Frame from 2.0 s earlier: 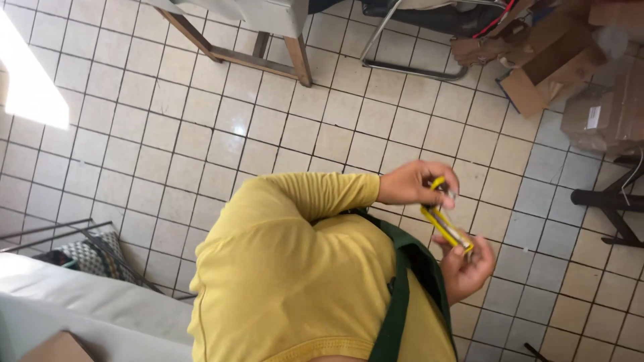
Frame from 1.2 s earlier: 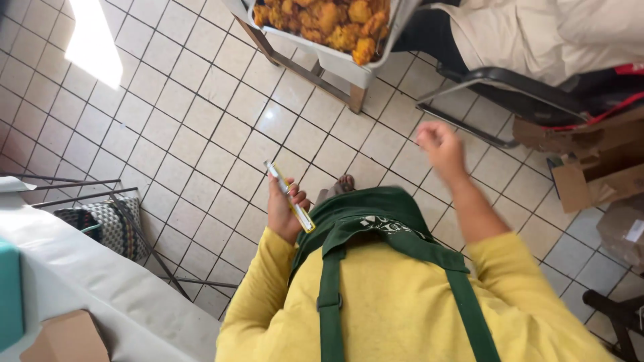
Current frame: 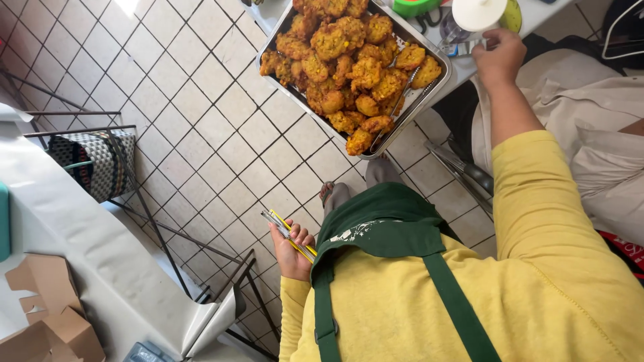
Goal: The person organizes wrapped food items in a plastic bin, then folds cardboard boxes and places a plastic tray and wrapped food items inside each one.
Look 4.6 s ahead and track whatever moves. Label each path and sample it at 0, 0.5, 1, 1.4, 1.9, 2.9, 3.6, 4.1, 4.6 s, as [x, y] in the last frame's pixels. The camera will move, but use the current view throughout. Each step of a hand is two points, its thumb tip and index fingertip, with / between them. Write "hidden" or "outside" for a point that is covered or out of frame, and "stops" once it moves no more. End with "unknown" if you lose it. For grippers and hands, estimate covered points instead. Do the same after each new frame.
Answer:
yellow stapler: [289, 235] [280, 240] [183, 276] [163, 320] [113, 313] [47, 332] [51, 340] stops
strip of staples: hidden [508, 54] hidden hidden hidden hidden hidden [51, 306] [11, 355]
left hand: [269, 224]/[289, 223] [257, 230]/[276, 227] [159, 278]/[175, 267] [148, 331]/[154, 317] [107, 329]/[105, 314] [35, 346]/[42, 328] [38, 354]/[45, 335] [38, 347]/[40, 332] [34, 347]/[44, 329]
right hand: [478, 50]/[485, 37] [517, 36]/[513, 35] [251, 191]/[250, 188] [180, 269]/[187, 265] [178, 231]/[164, 220] [105, 284]/[107, 281] [101, 289]/[107, 284] [44, 303]/[47, 306] [7, 352]/[5, 356]

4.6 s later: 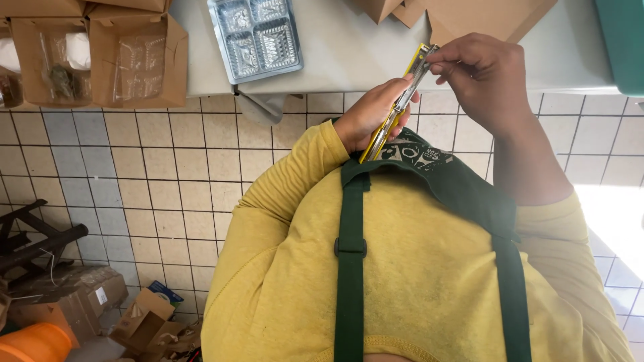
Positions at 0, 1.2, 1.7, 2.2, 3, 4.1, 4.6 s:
yellow stapler: [399, 104] [386, 110] [381, 109] [359, 84] outside outside outside
strip of staples: [428, 62] [414, 78] hidden hidden hidden hidden hidden
brown cardboard meal box: [384, 8] [384, 8] [384, 8] [384, 8] outside outside outside
left hand: [408, 75]/[416, 100] [404, 81]/[410, 108] [395, 77]/[405, 104] [360, 66]/[373, 81] outside outside outside
right hand: [439, 61]/[436, 58] [427, 73]/[422, 74] [407, 86]/[407, 74] [374, 102]/[373, 84] outside outside outside

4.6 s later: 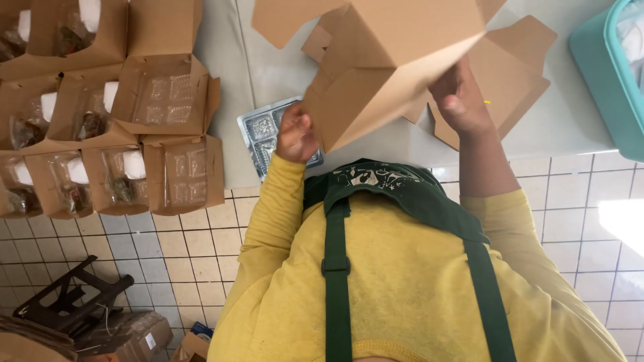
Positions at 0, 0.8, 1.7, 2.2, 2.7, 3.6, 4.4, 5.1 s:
yellow stapler: [486, 102] [486, 102] [486, 102] [486, 102] [486, 102] [500, 77] [447, 73] [460, 75]
brown cardboard meal box: [382, 65] [377, 84] [380, 86] [393, 84] [391, 92] [400, 94] [391, 98] [382, 96]
left hand: [307, 117]/[316, 105] [340, 89]/[324, 68] [367, 100]/[363, 89] [381, 115]/[381, 105] [389, 120]/[385, 118] [391, 123]/[410, 102] [389, 128]/[397, 115] [372, 101]/[362, 103]
right hand: [440, 92]/[439, 44] [389, 127]/[381, 98] [381, 110]/[381, 110] [439, 81]/[447, 81] [414, 99]/[422, 95] [480, 90]/[489, 62] [435, 64]/[440, 76] [456, 65]/[453, 66]

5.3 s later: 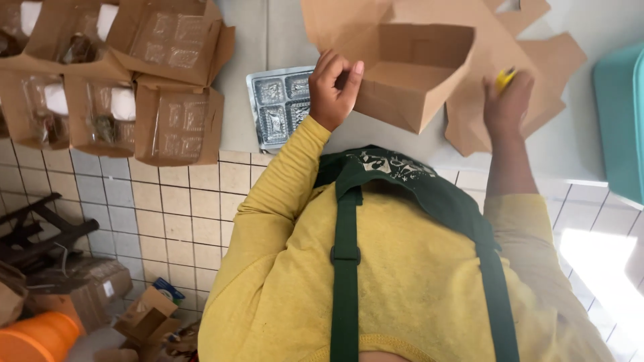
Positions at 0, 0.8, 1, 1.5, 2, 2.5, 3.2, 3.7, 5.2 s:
yellow stapler: [505, 78] hidden hidden hidden hidden [472, 93] stops
brown cardboard meal box: [408, 68] [349, 113] [307, 105] outside outside outside stops
stack of plastic compartment trays: [283, 108] [283, 108] [283, 108] [283, 108] [283, 108] [312, 94] [295, 80] [313, 80] [290, 93]
left hand: [356, 62]/[346, 75] [304, 91]/[301, 75] [260, 72]/[277, 88] [186, 81]/[166, 58] [188, 73]/[176, 76] [201, 93]/[184, 80] [257, 104]/[260, 86] [279, 87]/[279, 74] [246, 98]/[247, 88]
right hand: [486, 80]/[511, 74] [414, 49]/[388, 38] [332, 35]/[345, 21] outside outside [308, 136]/[288, 123] [289, 135]/[270, 108] [327, 121]/[321, 113] outside

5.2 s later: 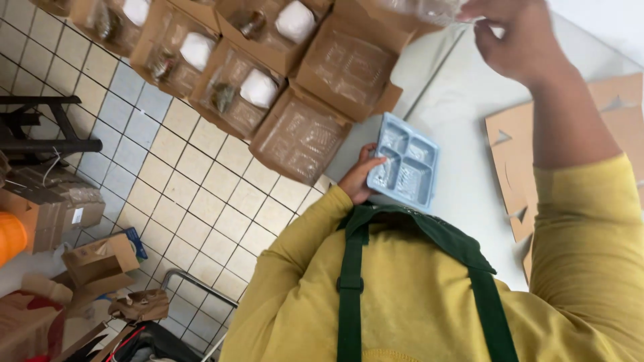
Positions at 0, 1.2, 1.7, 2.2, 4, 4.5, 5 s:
stack of plastic compartment trays: [406, 163] [453, 159] [467, 175] [445, 164] [398, 160] [474, 157] [450, 141]
single clear plastic tray: [428, 10] outside stops
left hand: [383, 158]/[381, 145] [405, 164]/[415, 139] [420, 174]/[425, 150] [401, 175]/[403, 149] [357, 170]/[368, 142] [420, 167]/[426, 133] [400, 157]/[405, 127]
right hand: [486, 27]/[468, 18] [520, 195]/[530, 183] unknown

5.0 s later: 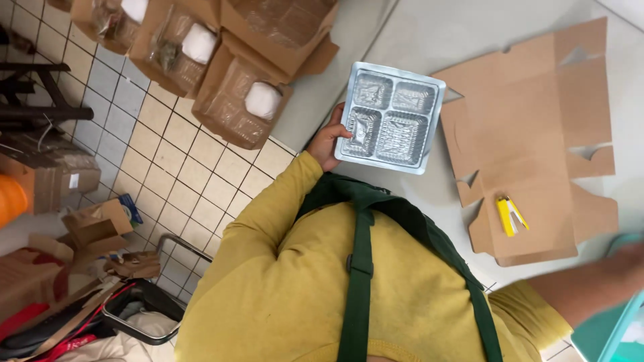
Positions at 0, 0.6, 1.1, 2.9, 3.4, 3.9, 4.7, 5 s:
stack of plastic compartment trays: [390, 118] [341, 124] [334, 126] [365, 124] [351, 121] [330, 112] [384, 141] [344, 148]
white wrapped food packet: hidden [301, 12] [295, 27] [289, 24] stops
white wrapped food packet: hidden hidden hidden [447, 50] outside outside hidden hidden
left hand: [348, 134]/[358, 102] [317, 134]/[325, 108] [307, 133]/[319, 107] [329, 138]/[338, 111] [314, 135]/[325, 110] [292, 127]/[305, 102] [354, 138]/[359, 121] [315, 154]/[318, 136]
right hand: [611, 144]/outside [296, 17]/outside [304, 27]/[306, 1] [464, 58]/[479, 22] outside [388, 65]/[398, 41] [388, 188]/[388, 181] [471, 201]/[486, 188]

